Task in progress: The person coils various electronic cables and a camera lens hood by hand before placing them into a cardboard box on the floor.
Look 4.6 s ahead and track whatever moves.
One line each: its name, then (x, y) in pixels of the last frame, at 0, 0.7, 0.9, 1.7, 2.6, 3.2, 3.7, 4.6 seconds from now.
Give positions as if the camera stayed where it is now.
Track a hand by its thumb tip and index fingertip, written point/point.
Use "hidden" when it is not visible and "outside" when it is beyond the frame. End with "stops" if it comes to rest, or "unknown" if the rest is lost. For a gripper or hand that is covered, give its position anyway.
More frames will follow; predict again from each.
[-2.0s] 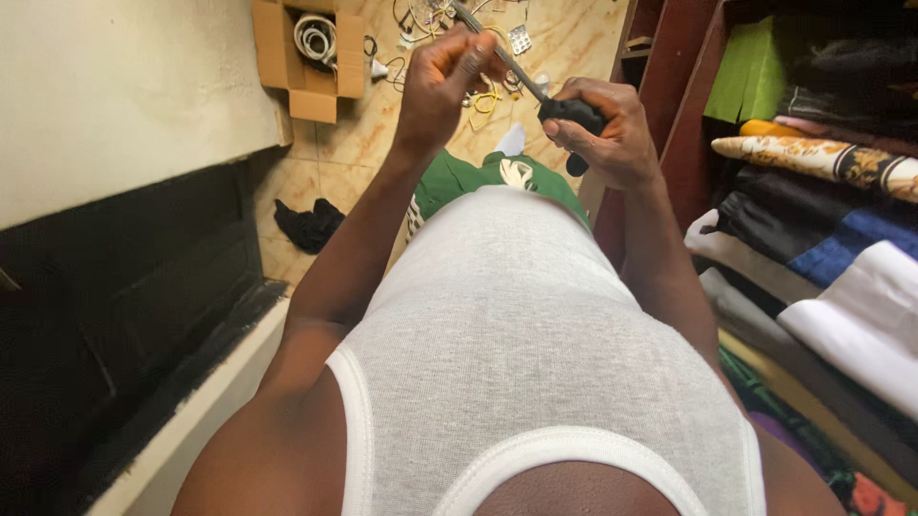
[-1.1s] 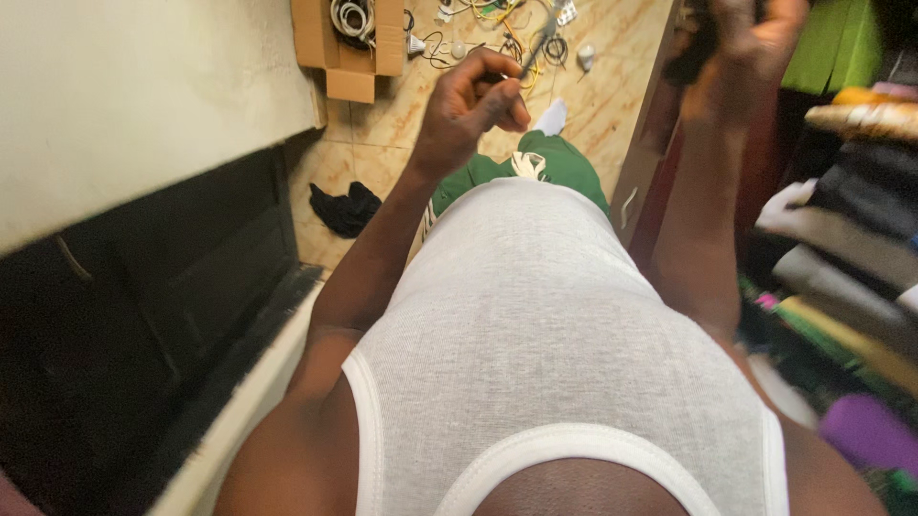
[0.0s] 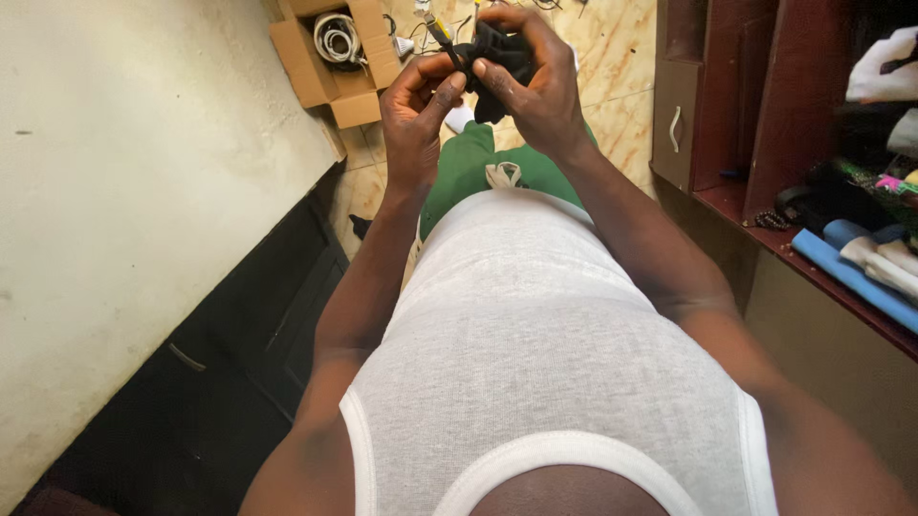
dark gray cable with yellow plugs: (452, 53) (464, 28) (452, 26) (440, 57) (387, 18) (387, 22) (449, 31) (434, 3)
black wiping cloth: (498, 67) (485, 70) (490, 77) (479, 85) (525, 88) (509, 79) (508, 71) (532, 61)
left hand: (459, 81)/(458, 64) (465, 70)/(441, 52) (466, 67)/(444, 35) (410, 48)/(443, 25) outside (325, 10)/outside (452, 34)/(478, 25) outside
right hand: (477, 68)/(485, 26) (484, 98)/(472, 36) (477, 96)/(464, 45) (465, 74)/(468, 84) (509, 82)/(507, 84) (493, 81)/(492, 79) (486, 68)/(481, 58) (517, 53)/(515, 55)

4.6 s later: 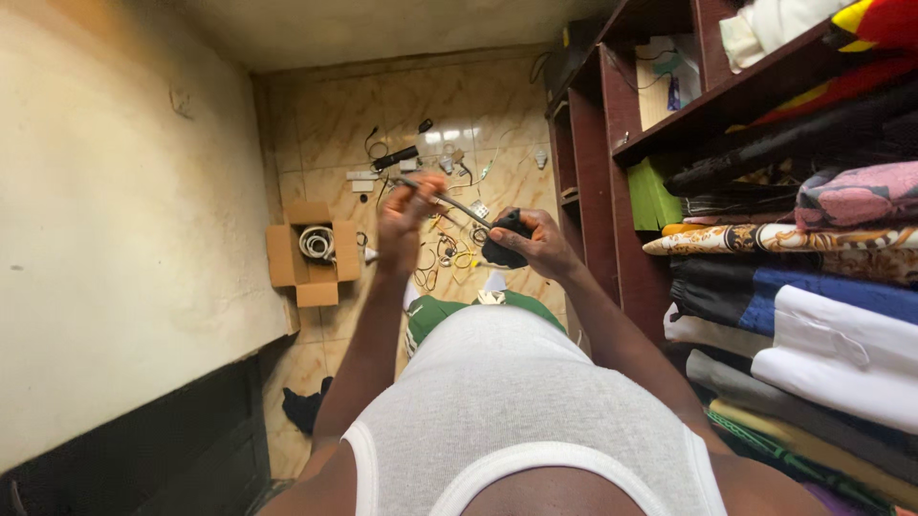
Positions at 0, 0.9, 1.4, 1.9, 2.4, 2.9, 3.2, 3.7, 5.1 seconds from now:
dark gray cable with yellow plugs: (450, 202) (430, 193) (421, 196) (453, 206) (476, 206) (470, 203) (425, 194) (434, 198) (507, 177)
black wiping cloth: (505, 241) (488, 237) (483, 234) (486, 239) (508, 244) (520, 236) (558, 233) (507, 228) (556, 220)
left hand: (431, 189)/(440, 184) (424, 192)/(434, 187) (407, 189)/(414, 185) (458, 216)/(465, 211) (473, 212)/(481, 207) (455, 190)/(463, 188) (411, 188)/(418, 182) (443, 203)/(448, 195) (450, 194)/(444, 179)
right hand: (497, 235)/(494, 237) (475, 233)/(473, 236) (472, 231)/(469, 236) (474, 233)/(472, 234) (496, 239)/(494, 240) (507, 237)/(509, 229) (545, 228)/(550, 218) (475, 227)/(486, 213) (542, 195)/(538, 191)

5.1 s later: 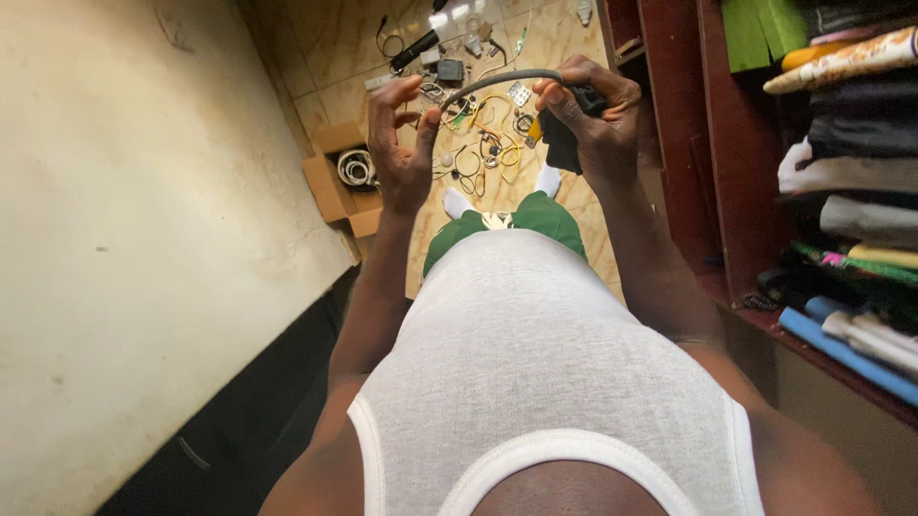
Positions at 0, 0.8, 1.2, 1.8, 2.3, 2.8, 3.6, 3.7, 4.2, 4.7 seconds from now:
dark gray cable with yellow plugs: (502, 77) (510, 104) (524, 100) (483, 96) (479, 101) (462, 104) (493, 104) (493, 107) (506, 94) (489, 100)
black wiping cloth: (568, 126) (567, 101) (540, 141) (531, 145) (530, 154) (525, 157) (533, 148) (535, 147) (550, 133) (539, 127)
left hand: (436, 112)/(427, 94) (486, 170)/(491, 154) (507, 159)/(509, 152) (494, 140)/(494, 121) (493, 142)/(491, 103) (480, 130)/(484, 95) (509, 145)/(500, 96) (509, 145)/(499, 98) (510, 138)/(515, 120) (483, 123)/(500, 117)
right hand: (546, 95)/(543, 89) (544, 70)/(549, 68) (519, 96)/(518, 96) (505, 129)/(513, 117) (492, 166)/(493, 139) (489, 167)/(498, 148) (503, 144)/(500, 121) (504, 145)/(498, 118) (519, 124)/(526, 78) (496, 132)/(525, 110)

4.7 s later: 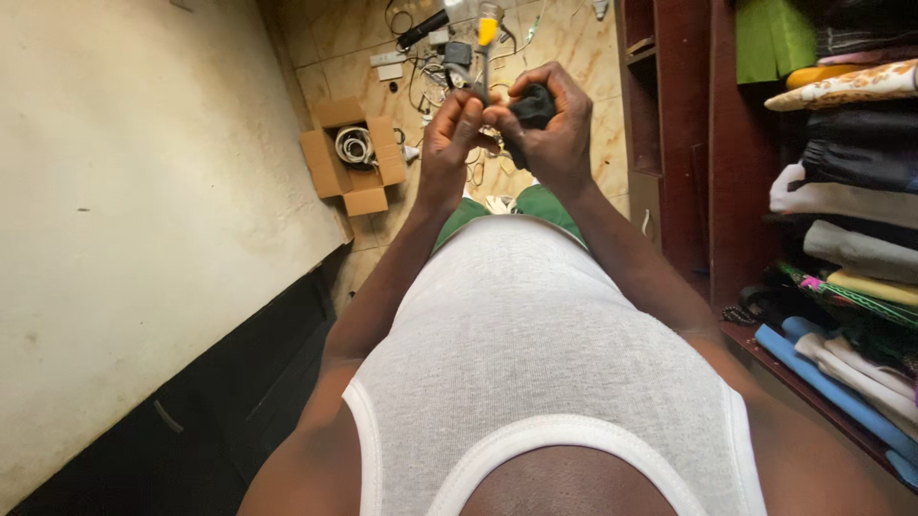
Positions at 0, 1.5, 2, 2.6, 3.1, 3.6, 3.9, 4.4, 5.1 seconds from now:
dark gray cable with yellow plugs: (480, 83) (508, 99) (477, 78) (467, 95) (466, 100) (511, 93) (508, 90) (486, 61) (476, 72)
black wiping cloth: (529, 115) (553, 120) (523, 166) (533, 154) (589, 146) (581, 123) (552, 110) (517, 123) (509, 151)
left hand: (474, 106)/(492, 102) (491, 113)/(507, 125) (439, 84)/(460, 84) (443, 98)/(459, 102) (408, 81)/(434, 94) (491, 105)/(511, 117) (501, 102)/(520, 101) (487, 75)/(500, 70) (456, 65)/(476, 25)
right hand: (485, 117)/(517, 96) (518, 97)/(526, 92) (486, 177)/(501, 163) (498, 162)/(518, 160) (571, 115)/(572, 125) (552, 87)/(552, 85) (527, 97)/(533, 98) (512, 110)/(503, 86) (473, 141)/(497, 137)

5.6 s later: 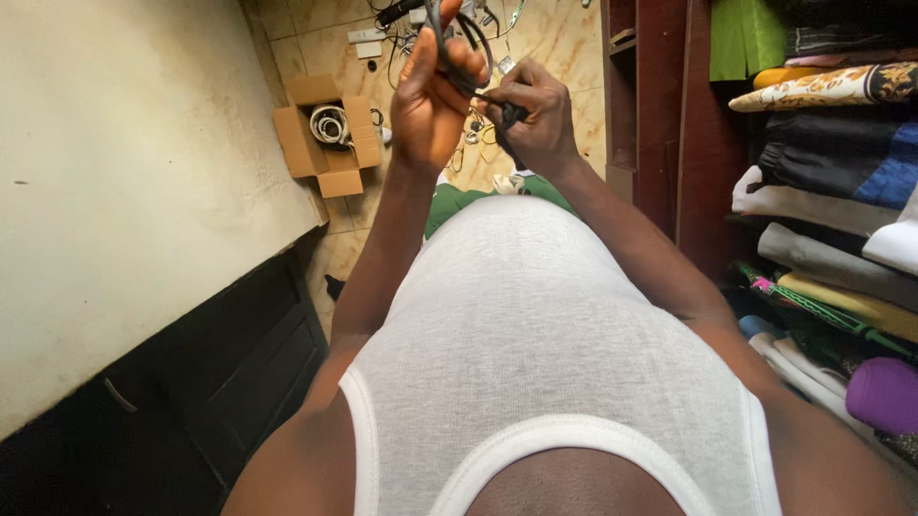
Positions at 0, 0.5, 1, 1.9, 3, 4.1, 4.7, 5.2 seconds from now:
dark gray cable with yellow plugs: (463, 54) (493, 76) (518, 99) (500, 84) (501, 88) (496, 103) (489, 110) (477, 98)
black wiping cloth: (511, 123) (551, 97) (575, 79) (560, 140) (541, 133) (538, 142) (547, 116) (534, 134)
left hand: (418, 43)/(450, 5) (444, 60)/(489, 39) (486, 88)/(527, 89) (463, 57)/(501, 50) (487, 106)/(491, 81) (483, 95)/(484, 91) (485, 85)/(490, 89) (460, 74)/(478, 75)
right hand: (482, 104)/(487, 99) (549, 44)/(554, 25) (579, 21)/(585, 25) (523, 122)/(520, 98) (519, 109)/(524, 104) (519, 110)/(517, 104) (518, 84)/(530, 77) (511, 96)/(518, 81)

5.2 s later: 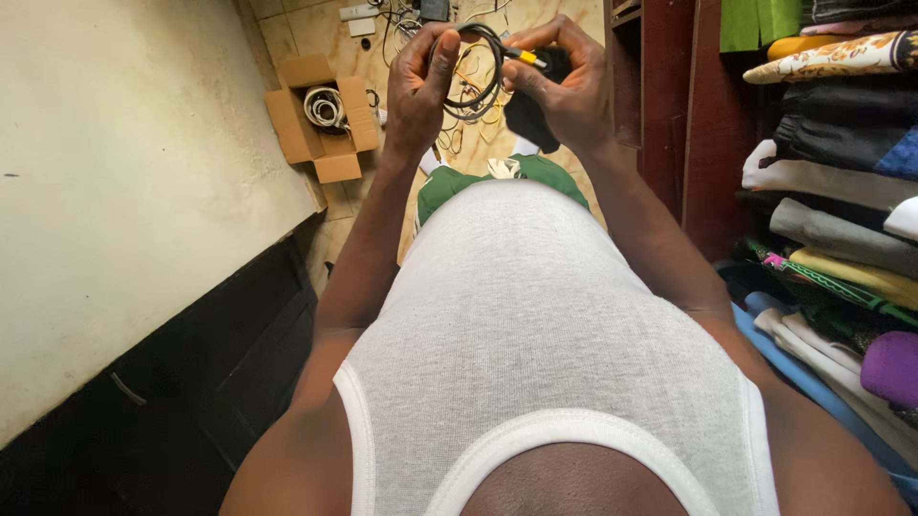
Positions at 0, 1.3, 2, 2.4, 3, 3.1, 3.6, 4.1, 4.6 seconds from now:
dark gray cable with yellow plugs: (472, 70) (516, 28) (496, 47) (488, 45) (507, 45) (507, 42) (523, 29) (468, 26) (476, 45)
black wiping cloth: (534, 109) (535, 92) (529, 118) (521, 122) (531, 116) (528, 115) (531, 101) (532, 123) (530, 125)
left hand: (454, 44)/(474, 45) (482, 79)/(484, 75) (462, 45)/(449, 30) (471, 37)/(450, 29) (482, 73)/(468, 39) (479, 93)/(474, 48) (492, 90)/(494, 69) (436, 47)/(445, 20) (454, 70)/(463, 50)
right hand: (509, 67)/(515, 50) (532, 38)/outside (508, 86)/(528, 22) (492, 88)/(514, 37) (520, 62)/(534, 48) (523, 57)/(532, 43) (536, 39)/(548, 30) (500, 104)/(505, 34) (502, 96)/(510, 42)

